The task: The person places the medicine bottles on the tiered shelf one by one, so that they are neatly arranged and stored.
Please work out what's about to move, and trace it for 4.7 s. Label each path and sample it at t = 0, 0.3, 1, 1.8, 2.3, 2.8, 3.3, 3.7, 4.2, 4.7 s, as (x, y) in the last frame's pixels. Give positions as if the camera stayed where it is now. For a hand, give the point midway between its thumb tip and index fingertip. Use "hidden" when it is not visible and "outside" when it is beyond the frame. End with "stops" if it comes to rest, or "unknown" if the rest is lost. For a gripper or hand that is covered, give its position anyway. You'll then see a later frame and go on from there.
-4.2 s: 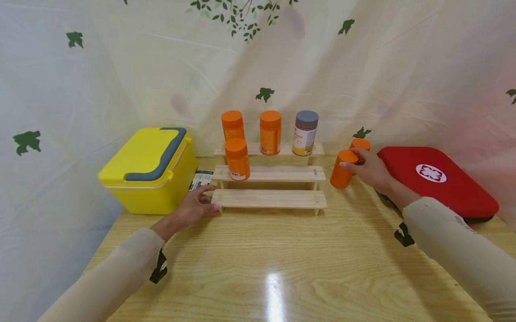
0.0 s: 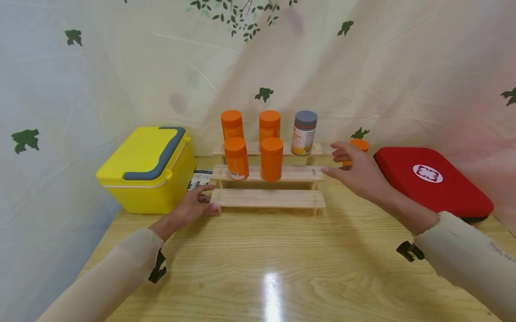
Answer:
orange medicine bottle with printed label: (356, 152) (356, 152) (356, 152) (352, 156) (352, 156) (352, 157) (358, 150) (365, 153) (346, 156) (313, 161)
right hand: (326, 156) (356, 166) (370, 155) (358, 142) (357, 143) (357, 144) (360, 139) (367, 140) (345, 143) (316, 148)

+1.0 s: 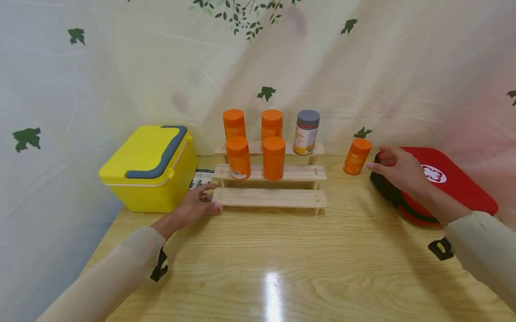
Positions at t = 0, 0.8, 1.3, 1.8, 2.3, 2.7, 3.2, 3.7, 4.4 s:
orange medicine bottle with printed label: (357, 157) (356, 156) (355, 156) (355, 157) (361, 150) (369, 153) (350, 156) (317, 162) (308, 160)
right hand: (373, 155) (361, 142) (360, 143) (360, 144) (363, 139) (370, 140) (348, 143) (318, 148) (307, 148)

